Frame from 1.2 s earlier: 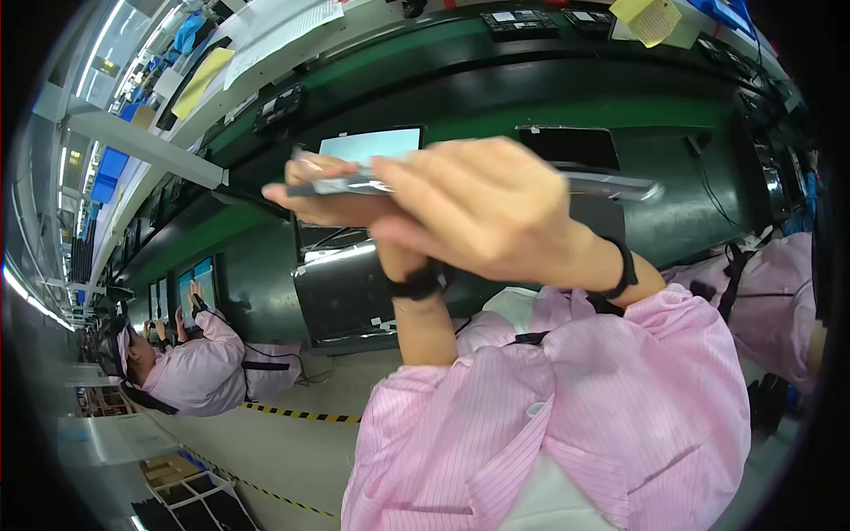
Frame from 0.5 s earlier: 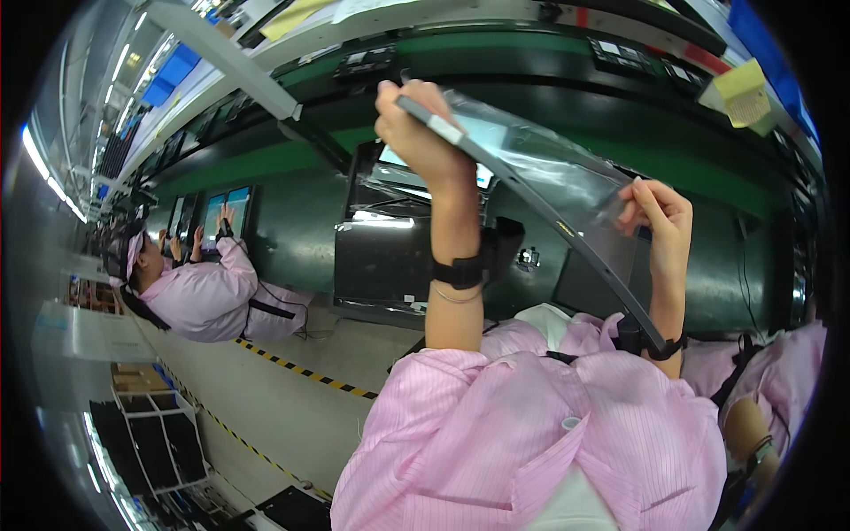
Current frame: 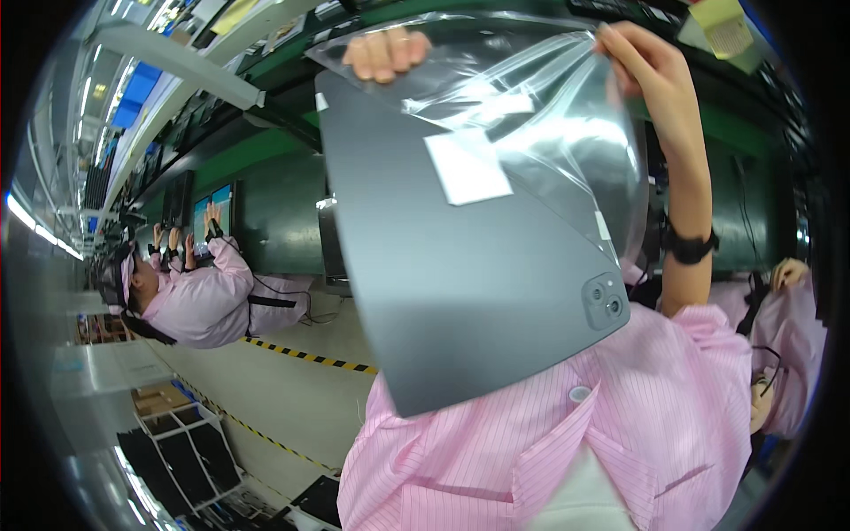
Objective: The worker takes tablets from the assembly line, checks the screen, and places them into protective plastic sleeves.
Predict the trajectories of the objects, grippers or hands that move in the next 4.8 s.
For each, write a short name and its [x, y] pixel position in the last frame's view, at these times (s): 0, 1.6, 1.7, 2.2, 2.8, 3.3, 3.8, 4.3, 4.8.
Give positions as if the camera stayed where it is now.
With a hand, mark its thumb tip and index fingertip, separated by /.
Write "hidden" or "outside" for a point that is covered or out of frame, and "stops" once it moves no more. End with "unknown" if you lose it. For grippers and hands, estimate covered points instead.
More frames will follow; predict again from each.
grey tablet with dark screen and plastic film: [465, 232] [493, 110] [497, 110] [496, 110] [534, 124] [605, 133] [634, 177] [614, 209] [610, 157]
black tablet with screen off: [613, 109] [613, 109] [613, 109] [613, 109] [613, 109] [613, 109] [613, 109] [613, 109] [628, 60]
black flat tray: [582, 214] [582, 214] [582, 214] [582, 214] [582, 214] [582, 214] [582, 214] [582, 214] [613, 44]
left hand: [350, 72]/[366, 79] [403, 102]/[416, 99] [403, 102]/[416, 100] [436, 112]/[453, 102] [473, 122]/[477, 119] [497, 130]/[516, 125] [562, 119]/[565, 141] [566, 170]/[560, 168] [506, 210]/[509, 202]
right hand: [608, 33]/[596, 52] [563, 110]/[536, 89] [564, 115]/[538, 93] [599, 140]/[599, 121] [651, 134]/[621, 117] [707, 160]/[689, 145] [722, 223]/[708, 219] [632, 259]/[651, 234] [578, 173]/[590, 141]

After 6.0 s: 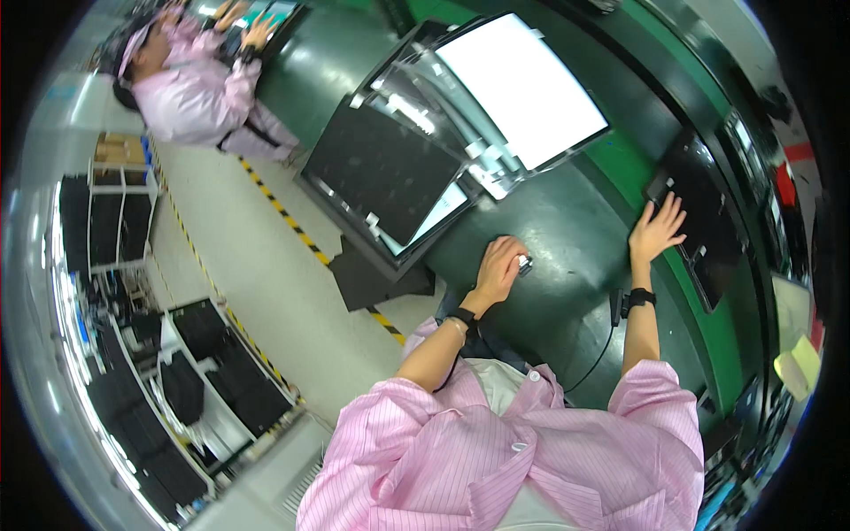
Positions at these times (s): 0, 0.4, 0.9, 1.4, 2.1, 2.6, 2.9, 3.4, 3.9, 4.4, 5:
grey tablet with dark screen and plastic film: [691, 196] [667, 195] hidden hidden hidden [651, 118] stops
black tablet with screen off: [715, 259] [700, 256] hidden hidden hidden [698, 185] stops
black flat tray: [701, 228] [688, 222] hidden hidden hidden [674, 151] stops
black flat tray: [376, 279] [376, 279] [376, 279] [375, 270] [625, 314] [636, 299] [645, 325] stops
tablet with lit screen: [522, 90] [522, 90] [522, 90] [522, 90] [522, 90] [522, 90] [522, 90] [513, 88] [647, 266] [668, 353] [670, 339]
grey tablet with plastic film: hidden hidden hidden hidden hidden hidden hidden [457, 108] [592, 194] [616, 262] [601, 279]
left hand: [520, 258]/[523, 255] [529, 262]/[532, 259] [391, 335]/[392, 327] [350, 357]/[347, 352] unknown
right hand: [653, 203]/[673, 193] [664, 208]/[684, 200] [411, 288]/[424, 281] [399, 275]/[419, 274] [617, 441]/[625, 422] [648, 384]/[658, 394] [645, 201]/[660, 186] [552, 96]/[581, 111] [659, 308]/[647, 311] [680, 355]/[682, 356] [629, 303]/[633, 284]

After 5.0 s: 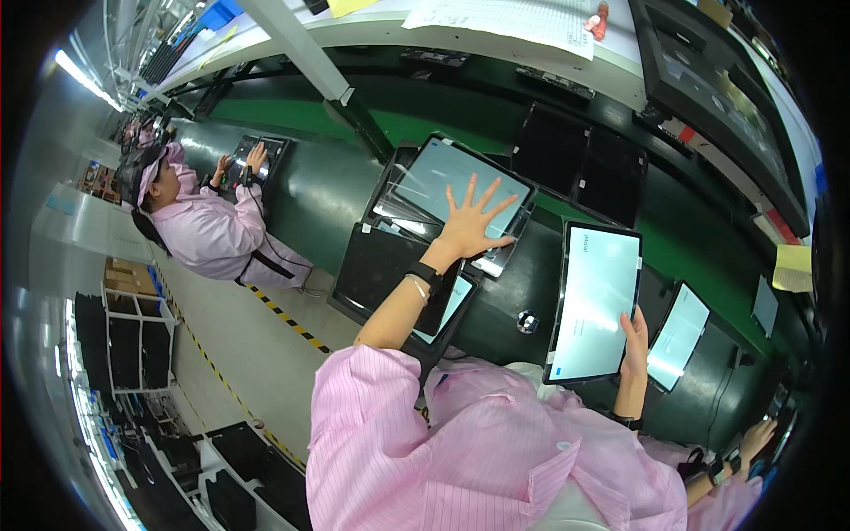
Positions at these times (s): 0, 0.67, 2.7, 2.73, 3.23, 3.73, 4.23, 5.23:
grey tablet with plastic film: [595, 304] [600, 307] [610, 280] [610, 280] [610, 280] [610, 280] [610, 280] [613, 291]
tablet with lit screen: [461, 190] [463, 186] [457, 184] [456, 184] [447, 171] [464, 206] [454, 206] [454, 206]
black tablet with screen off: [389, 276] [402, 278] [405, 289] stops
left hand: [509, 243]/[516, 197] [349, 300]/[338, 299] [353, 239]/[340, 230] [354, 223]/[343, 215] [394, 176]/[385, 162] [424, 181]/[416, 158] [418, 220]/[403, 212] [555, 328]/[553, 310]
right hand: [622, 311]/[622, 296] [630, 303]/[622, 299] [499, 173]/[527, 156] [498, 177]/[524, 165] [484, 150]/[497, 138] [506, 215]/[537, 208] [510, 224]/[539, 198] [623, 283]/[649, 280]

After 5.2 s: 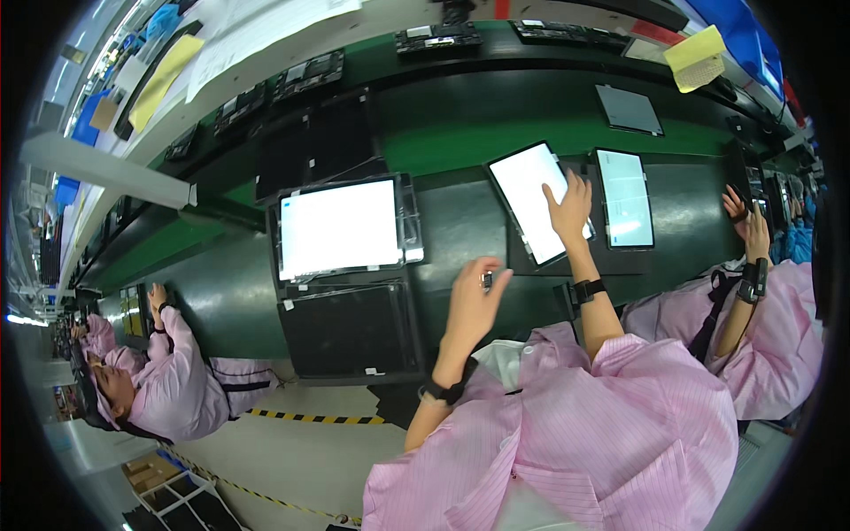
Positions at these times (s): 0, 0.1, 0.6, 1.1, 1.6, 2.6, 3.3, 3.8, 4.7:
grey tablet with plastic film: [538, 202] [541, 203] [531, 210] [544, 209] [543, 211] hidden hidden [556, 219] [556, 219]
tablet with lit screen: [628, 109] [628, 109] [628, 109] [615, 108] [612, 93] [618, 140] [635, 183] [610, 243] [349, 263]
black flat tray: [396, 402] [396, 402] [396, 402] [396, 402] [396, 402] [416, 396] [417, 386] [386, 443] [348, 317]
left hand: [505, 273]/[492, 258] [535, 256]/[513, 239] [515, 236]/[497, 225] [530, 262]/[512, 230] [537, 265]/[523, 231] [432, 411]/[442, 409] [429, 403]/[436, 405] [399, 473]/[400, 461] [329, 314]/[279, 288]
right hand: [542, 188]/[565, 169] [563, 202]/[588, 187] [575, 171]/[586, 166] [584, 124]/[600, 107] [618, 103]/[616, 88] [664, 179]/[661, 162] [671, 217]/[679, 199] [658, 280]/[648, 267] [438, 266]/[415, 275]

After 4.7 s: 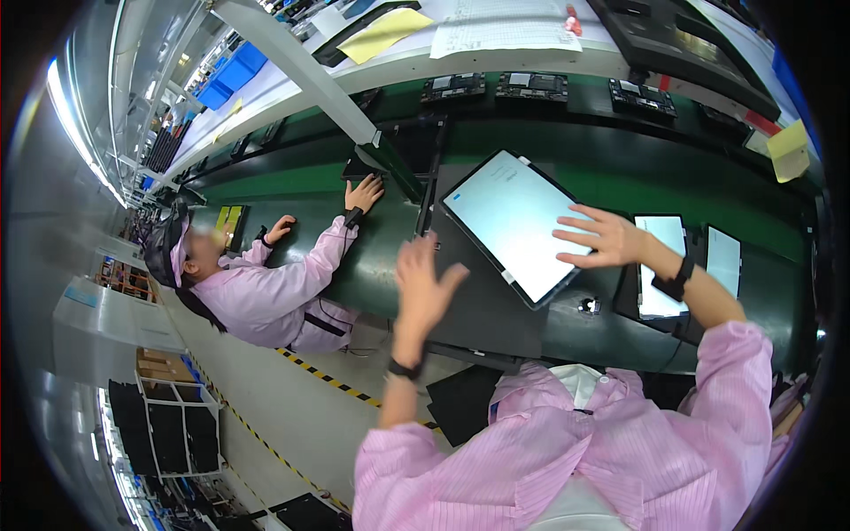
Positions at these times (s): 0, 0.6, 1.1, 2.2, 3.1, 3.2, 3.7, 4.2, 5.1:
grey tablet with plastic film: [660, 267] [660, 267] [657, 267] [676, 247] [642, 232] [654, 209] [670, 222] [670, 220] [675, 227]
tablet with lit screen: [518, 226] [484, 199] [492, 192] stops
left hand: [466, 275]/[431, 238] [483, 332]/[430, 297] [605, 313]/[599, 284] [674, 270]/[662, 225] [639, 239]/[630, 221] [631, 222]/[621, 217] [621, 257]/[648, 263] [638, 277]/[646, 238] [635, 346]/[612, 250]
right hand: [579, 256]/[563, 254] [547, 193]/[516, 201] [682, 257]/[692, 250] [696, 232]/[675, 238] [694, 217]/[709, 180] [719, 208]/[726, 190] [705, 216]/[697, 206] [707, 206]/[697, 196] [725, 213]/[724, 197]

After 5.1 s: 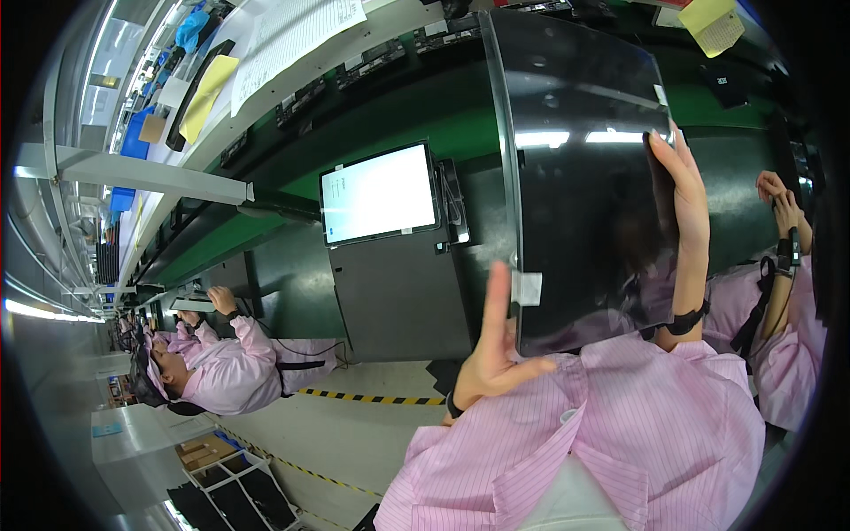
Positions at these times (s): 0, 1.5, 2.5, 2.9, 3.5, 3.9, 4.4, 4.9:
grey tablet with plastic film: [587, 179] [654, 218] [585, 202] [413, 214] [467, 281] [439, 301] [429, 274] [457, 250]
left hand: [554, 360]/[491, 261] [374, 174]/[436, 208] [587, 264]/[542, 210] [239, 257]/[316, 238] [237, 229]/[322, 230] [269, 224]/[284, 228] [242, 221]/[289, 225] [342, 232]/[356, 222]
right hand: [657, 139]/[651, 112] [586, 59]/[611, 121] [620, 110]/[608, 150] [558, 249]/[546, 195] [576, 179]/[569, 191] [544, 76]/[537, 85] [562, 384]/[542, 345] [606, 249]/[579, 221]

